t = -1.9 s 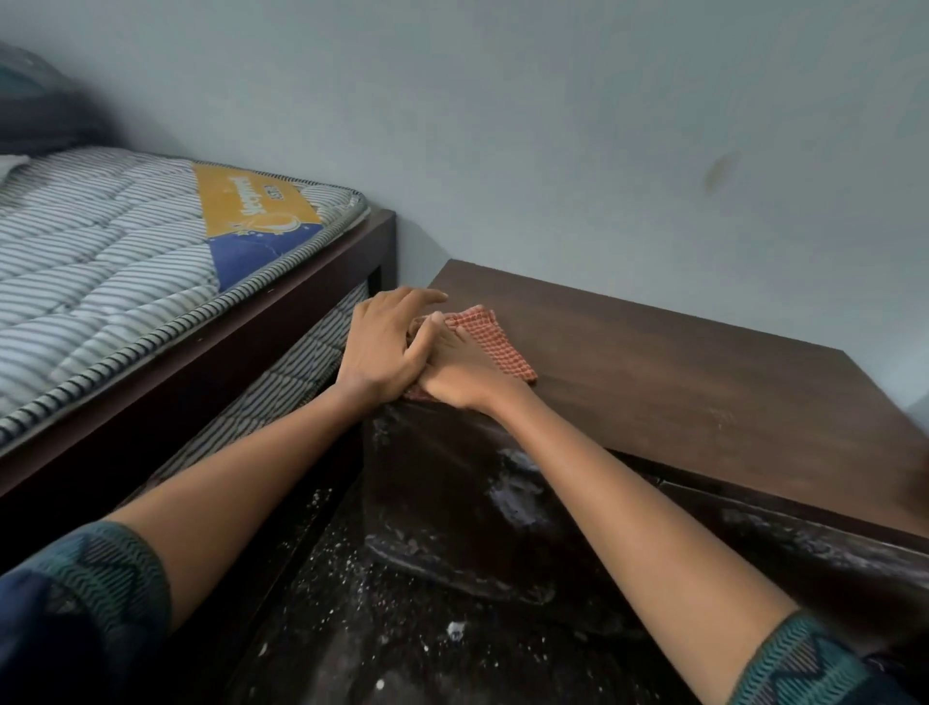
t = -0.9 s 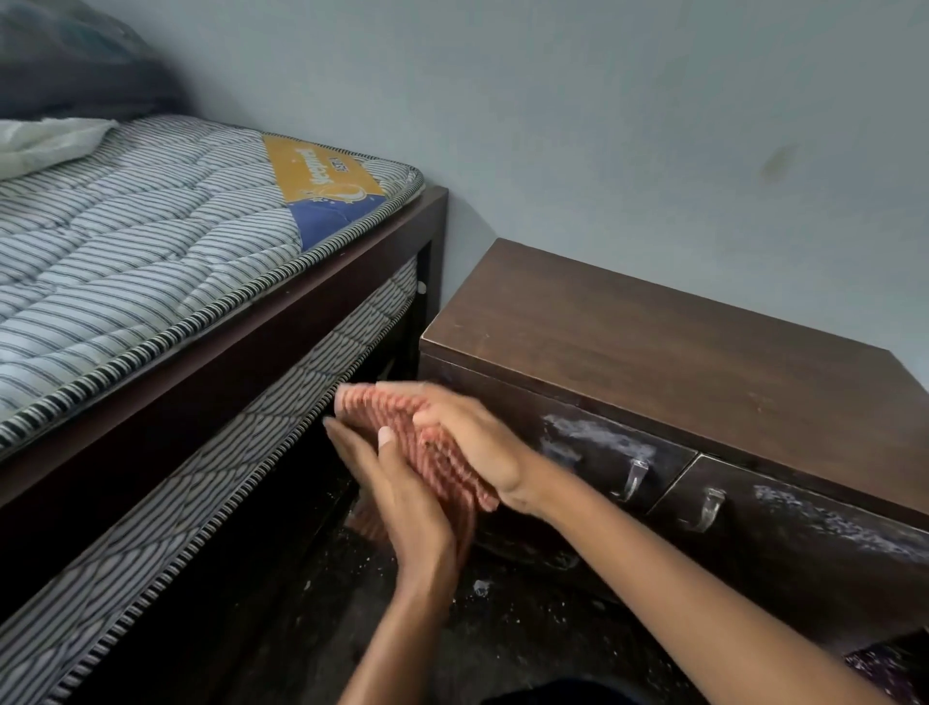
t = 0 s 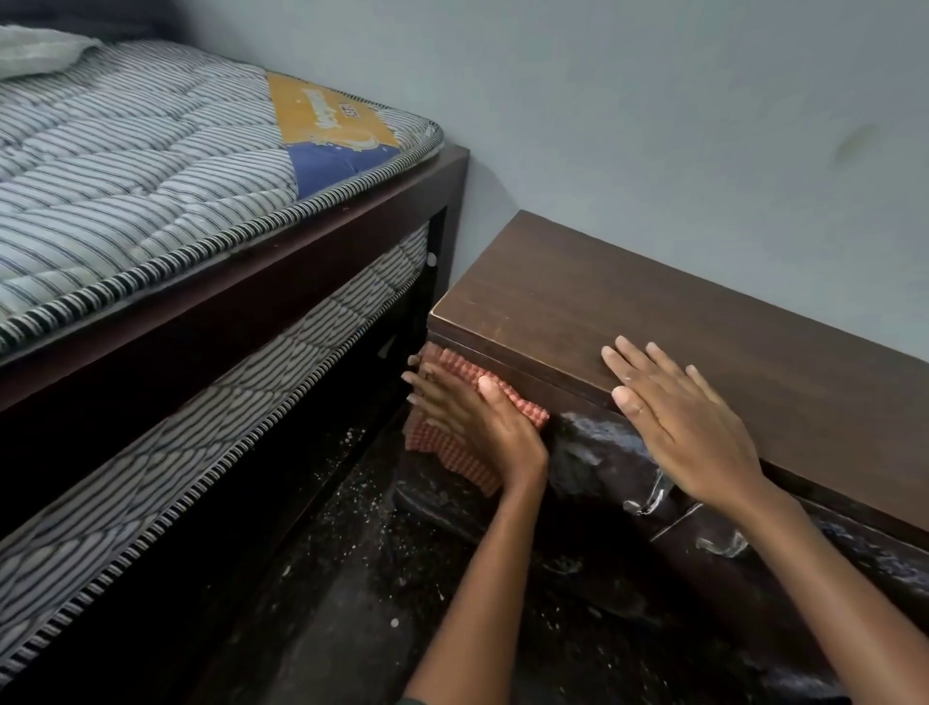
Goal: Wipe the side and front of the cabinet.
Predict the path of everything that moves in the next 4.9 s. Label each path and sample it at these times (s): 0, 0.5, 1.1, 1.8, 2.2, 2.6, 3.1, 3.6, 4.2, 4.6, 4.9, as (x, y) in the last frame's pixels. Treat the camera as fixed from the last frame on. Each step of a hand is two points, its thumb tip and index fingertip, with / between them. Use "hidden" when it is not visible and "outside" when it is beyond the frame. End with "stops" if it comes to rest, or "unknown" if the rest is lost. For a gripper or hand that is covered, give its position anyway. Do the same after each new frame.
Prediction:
red checkered cloth: (467, 414) (503, 424) (469, 437) (441, 472) (423, 463) (492, 502) (430, 506) (484, 492) (563, 526) (581, 574) (566, 528)
left hand: (479, 374)/(420, 371) (534, 378)/(465, 368) (482, 383)/(423, 391) (430, 447)/(398, 456) (401, 434)/(378, 446) (440, 476)/(445, 485) (408, 494)/(412, 506) (420, 452)/(433, 465) (469, 484)/(532, 478) (506, 527)/(493, 545) (484, 495)/(551, 501)

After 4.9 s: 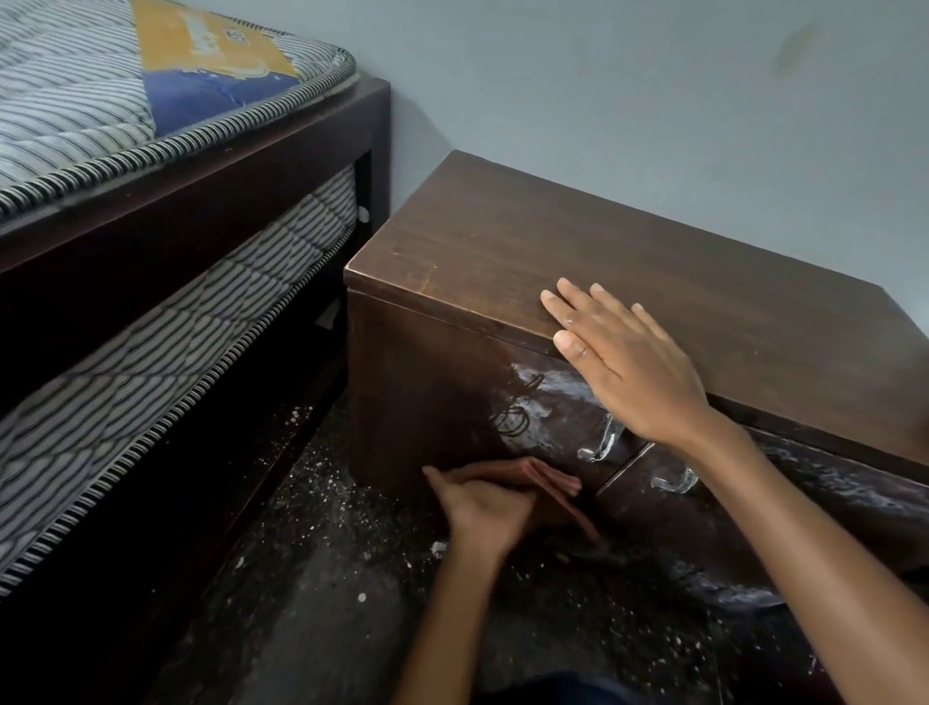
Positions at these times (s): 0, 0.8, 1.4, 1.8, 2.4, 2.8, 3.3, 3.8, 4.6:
red checkered cloth: (525, 483) (455, 413) (515, 387) (475, 369) (525, 386) (519, 440) (517, 458) (524, 434) (580, 497)
left hand: (439, 460)/(510, 457) (541, 407)/(455, 372) (549, 421)/(540, 422) (520, 403)/(516, 386) (537, 412)/(507, 421) (501, 486)/(501, 479) (496, 490)/(508, 477) (512, 462)/(495, 458) (556, 501)/(575, 480)
right hand: (561, 334)/(542, 288) (566, 329)/(541, 291) (659, 332)/(641, 300) (658, 333)/(641, 300) (675, 331)/(649, 309) (675, 333)/(651, 308) (674, 335)/(649, 307) (675, 331)/(648, 306) (680, 475)/(655, 460)

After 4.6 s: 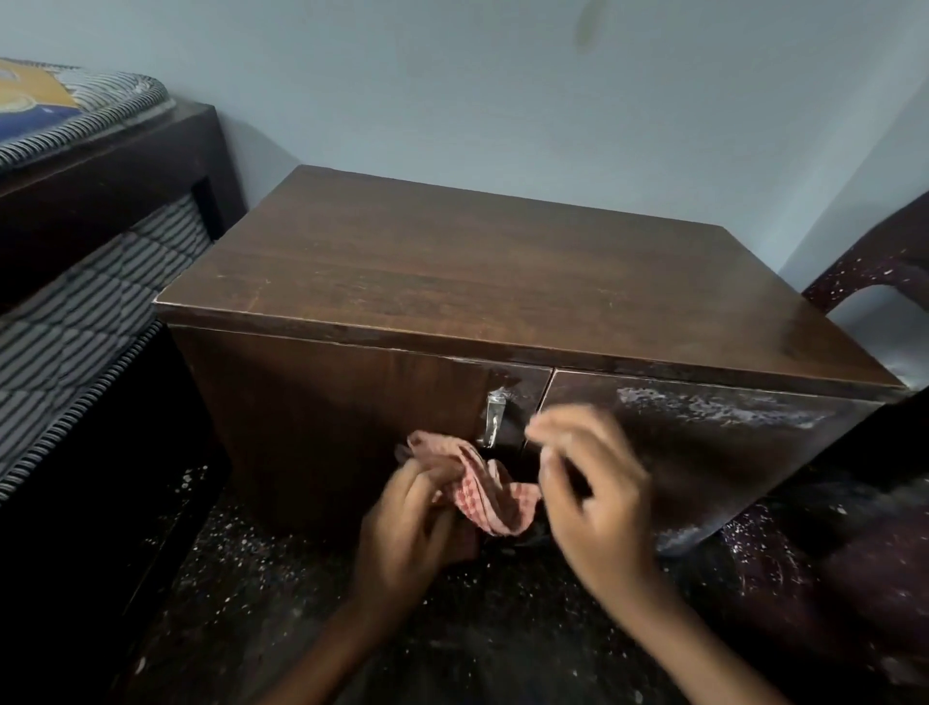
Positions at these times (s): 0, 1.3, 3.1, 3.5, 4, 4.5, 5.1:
red checkered cloth: (476, 487) (513, 413) (567, 400) (547, 361) (792, 409) (731, 401) (712, 400)
left hand: (454, 497)/(467, 471) (444, 350)/(453, 312) (396, 348)/(390, 307) (436, 350)/(433, 320) (544, 357)/(538, 335) (629, 358)/(619, 345) (685, 372)/(661, 340)
right hand: (549, 438)/(527, 430) (530, 417)/(526, 401) (592, 381)/(577, 374) (569, 367)/(562, 352) (822, 424)/(812, 404) (777, 404)/(756, 386) (749, 401)/(723, 376)

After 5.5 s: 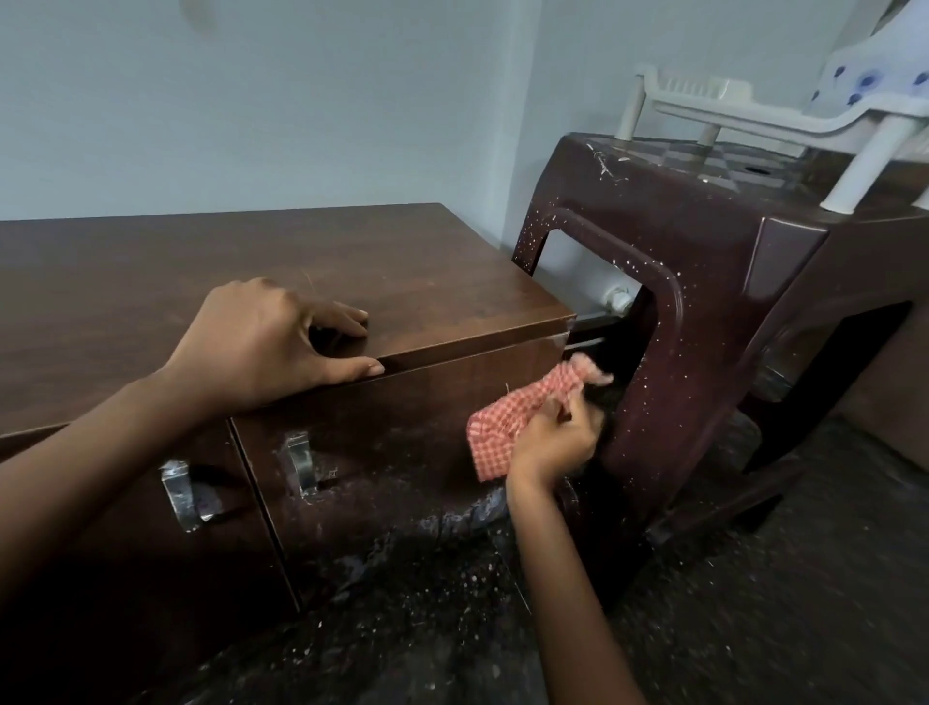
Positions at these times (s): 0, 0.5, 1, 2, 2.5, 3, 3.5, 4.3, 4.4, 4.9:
red checkered cloth: (523, 411) (533, 389) (542, 384) (337, 496) (498, 409) (498, 433) (503, 464) (463, 525) (454, 538) (452, 537)
left hand: (387, 363)/(371, 330) (384, 360)/(371, 331) (381, 362)/(369, 332) (381, 356)/(370, 327) (377, 355)/(370, 327) (377, 365)/(380, 331) (381, 366)/(402, 332) stops
right hand: (551, 400)/(564, 386) (553, 386)/(558, 367) (556, 388)/(564, 367) (346, 492)/(343, 467) (510, 418)/(521, 391) (495, 445)/(523, 416) (506, 470)/(532, 450) (473, 521)/(494, 499) (468, 533)/(490, 514) (465, 533)/(489, 513)

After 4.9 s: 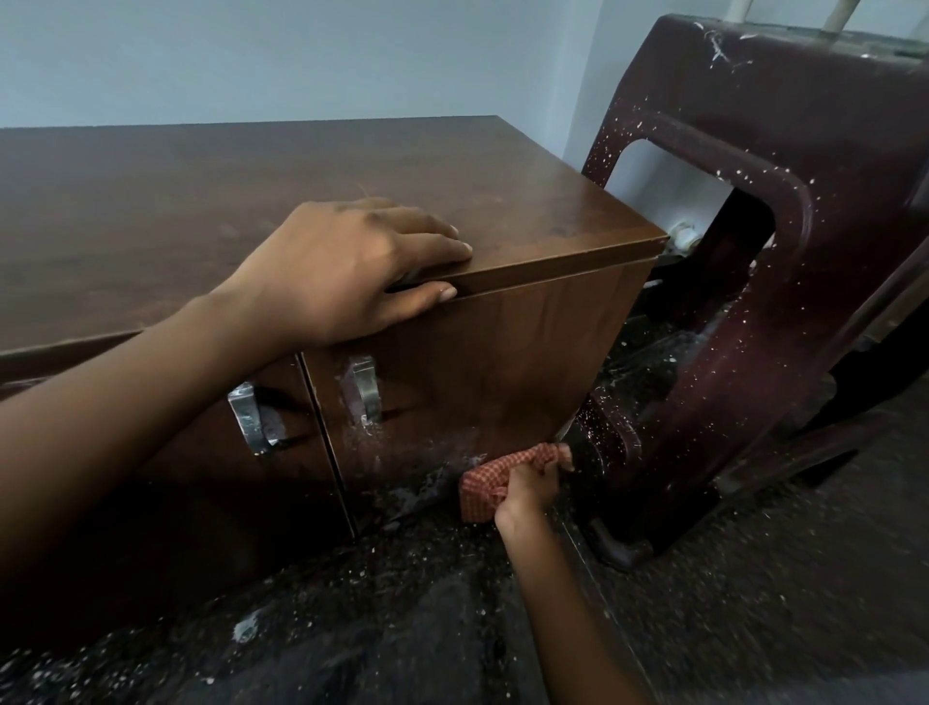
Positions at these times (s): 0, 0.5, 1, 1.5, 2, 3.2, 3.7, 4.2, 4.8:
red checkered cloth: (501, 477) (514, 483) (523, 472) (507, 474) (476, 479) (362, 457) (388, 529) (395, 431) (323, 504)
right hand: (515, 473)/(539, 455) (515, 479)/(534, 457) (533, 464)/(558, 447) (506, 469)/(541, 456) (487, 478)/(512, 460) (369, 442)/(415, 410) (402, 520)/(427, 483) (402, 443)/(391, 394) (334, 500)/(339, 450)

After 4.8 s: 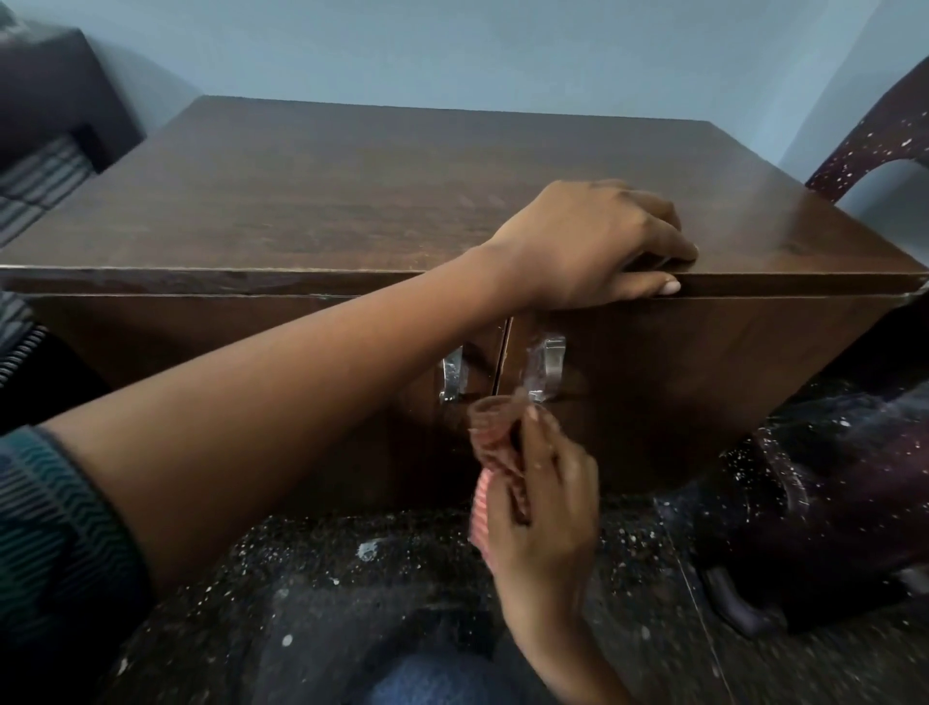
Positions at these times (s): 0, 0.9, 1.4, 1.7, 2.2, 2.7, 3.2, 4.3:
red checkered cloth: (496, 458) (498, 376) (491, 392) (491, 390) (538, 446) (627, 375) (642, 367) (574, 401)
right hand: (506, 458)/(519, 414) (410, 439)/(493, 369) (400, 428)/(512, 377) (391, 416)/(501, 386) (529, 471)/(537, 434) (629, 401)/(574, 365) (618, 378)/(566, 363) (595, 428)/(549, 378)

